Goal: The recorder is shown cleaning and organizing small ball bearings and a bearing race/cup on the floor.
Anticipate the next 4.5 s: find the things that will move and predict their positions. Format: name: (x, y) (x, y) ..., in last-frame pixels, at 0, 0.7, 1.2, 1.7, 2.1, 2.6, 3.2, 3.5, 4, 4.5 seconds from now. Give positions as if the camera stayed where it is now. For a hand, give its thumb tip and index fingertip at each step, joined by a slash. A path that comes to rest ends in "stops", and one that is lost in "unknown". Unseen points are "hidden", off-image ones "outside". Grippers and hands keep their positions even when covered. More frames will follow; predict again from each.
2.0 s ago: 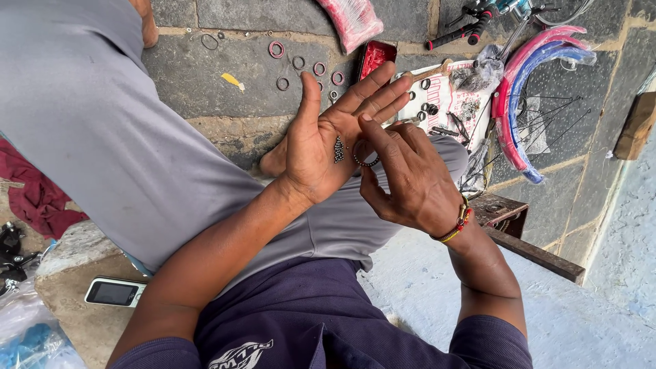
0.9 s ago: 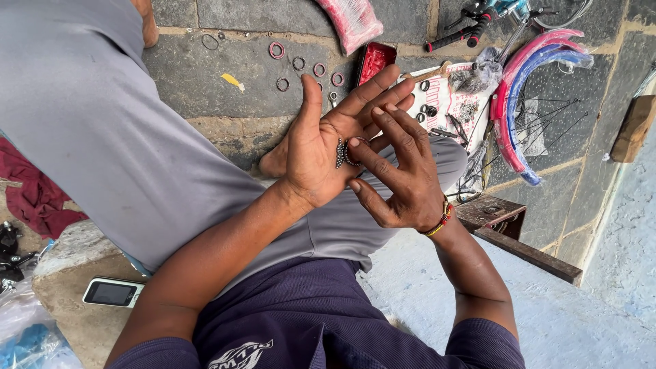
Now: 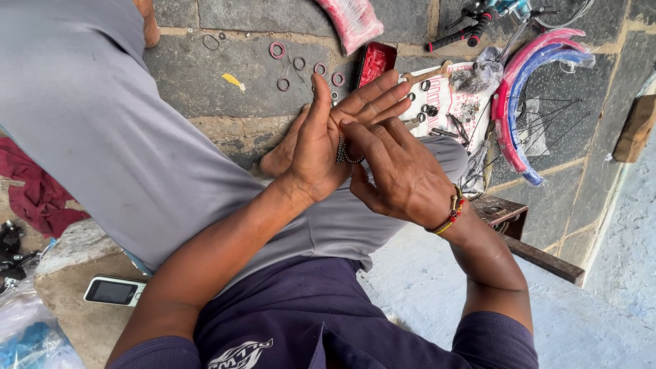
left hand: (309, 77)/(395, 74) (303, 77)/(392, 76) (300, 79)/(390, 76) (307, 78)/(391, 76) (293, 76)/(386, 75) (295, 78)/(386, 76) (295, 78)/(389, 74) (297, 76)/(387, 74) (291, 79)/(385, 77) (289, 82)/(380, 79)
right hand: (362, 165)/(348, 118) (346, 186)/(349, 145) (346, 179)/(365, 131) (356, 171)/(345, 125) (352, 191)/(354, 150) (343, 192)/(346, 149) (355, 171)/(370, 122) (361, 168)/(353, 116) (349, 184)/(352, 148) (344, 189)/(347, 153)

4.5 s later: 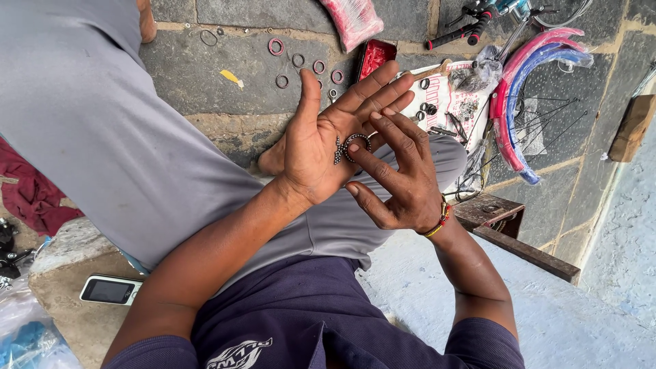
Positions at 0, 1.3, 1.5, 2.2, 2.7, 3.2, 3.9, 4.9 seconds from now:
pile of small steel ball bearings: (338, 152) (338, 152) (339, 152) (340, 150) (344, 151) (346, 158) (348, 155) (126, 31)
metal bearing race ring: (357, 148) (357, 149) (358, 147) (359, 147) (369, 137) (358, 145) (361, 139) (352, 127)
left hand: (296, 74)/(390, 74) (296, 75)/(391, 72) (297, 75)/(390, 72) (297, 71)/(394, 71) (308, 74)/(398, 77) (320, 79)/(405, 81) (310, 75)/(402, 79) (50, 47)/(106, 51)
right hand: (348, 186)/(353, 150) (350, 177)/(358, 139) (345, 184)/(352, 146) (356, 175)/(379, 130) (374, 156)/(375, 109) (365, 159)/(360, 122) (363, 164)/(380, 116) (319, 93)/(325, 64)

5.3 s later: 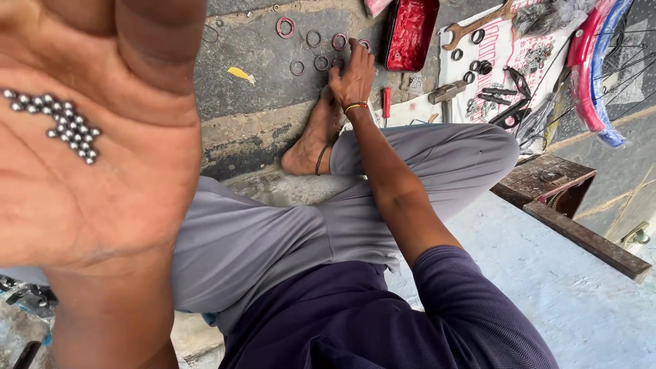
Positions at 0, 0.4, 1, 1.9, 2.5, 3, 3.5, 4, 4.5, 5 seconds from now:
pile of small steel ball bearings: (64, 121) (120, 166) (245, 129) (351, 179) (361, 195) (363, 191) (366, 194) (368, 194) (370, 198) (364, 189)
metal bearing race ring: (338, 41) (335, 58) (426, 170) (322, 290) (357, 330) (369, 325) (375, 328) (380, 330) (392, 340) outside
left hand: outside/(10, 46) outside/(50, 6) outside (315, 77)/(443, 94) (304, 86)/(460, 104) (306, 85)/(461, 101) (313, 90)/(468, 102) (321, 86)/(473, 103) (321, 87)/(476, 111) (316, 81)/(469, 94)
right hand: (333, 67)/(349, 40) (329, 70)/(342, 45) (409, 150)/(405, 102) (370, 199)/(379, 163) (364, 238)/(383, 189) (361, 246)/(375, 197) (360, 248)/(374, 199) (364, 244)/(384, 191) (361, 235)/(384, 184) (397, 203)/(443, 187)

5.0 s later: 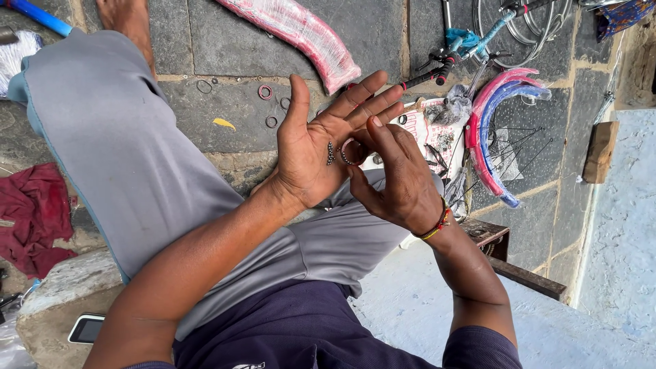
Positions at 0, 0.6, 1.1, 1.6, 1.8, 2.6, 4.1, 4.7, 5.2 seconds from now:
right hand: (356, 165)/(374, 119) (343, 169)/(354, 116) (340, 195)/(346, 154) (336, 193)/(354, 145) (349, 174)/(357, 125) (342, 198)/(347, 153) (352, 172)/(361, 123) (343, 197)/(349, 144) (334, 205)/(338, 157)

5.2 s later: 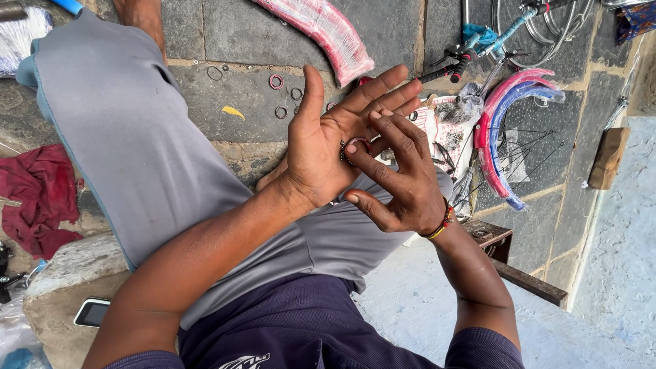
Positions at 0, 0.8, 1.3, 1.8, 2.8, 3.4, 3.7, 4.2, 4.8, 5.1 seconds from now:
right hand: (344, 201)/(349, 151) (362, 166)/(352, 114) (344, 188)/(347, 144) (339, 194)/(341, 150) (344, 182)/(353, 134) (346, 193)/(354, 150) (345, 191)/(357, 142) (341, 201)/(348, 147) (349, 210)/(356, 154) (348, 195)/(372, 143)

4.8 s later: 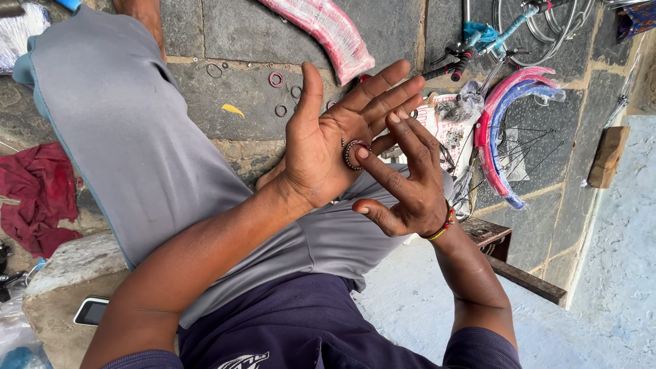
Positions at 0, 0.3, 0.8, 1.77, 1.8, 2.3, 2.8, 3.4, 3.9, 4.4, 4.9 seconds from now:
metal bearing race ring: (357, 155) (359, 155) (360, 153) (378, 165) (377, 163) (373, 151) (374, 150) (367, 151) (360, 157) (363, 150) (359, 149)
left hand: (298, 70)/(399, 75) (303, 72)/(404, 78) (302, 69)/(404, 75) (321, 64)/(415, 79) (323, 64)/(417, 80) (334, 69)/(430, 87) (326, 65)/(427, 77) (312, 75)/(410, 84) (318, 72)/(406, 84) (312, 69)/(409, 81) (306, 66)/(404, 79)
right hand: (352, 210)/(360, 154) (351, 196)/(376, 144) (349, 196)/(368, 151) (380, 177)/(375, 126) (377, 175)/(370, 124) (363, 181)/(383, 132) (357, 190)/(370, 146) (360, 172)/(393, 117) (362, 171)/(359, 128) (346, 194)/(351, 152) (349, 195)/(368, 140)

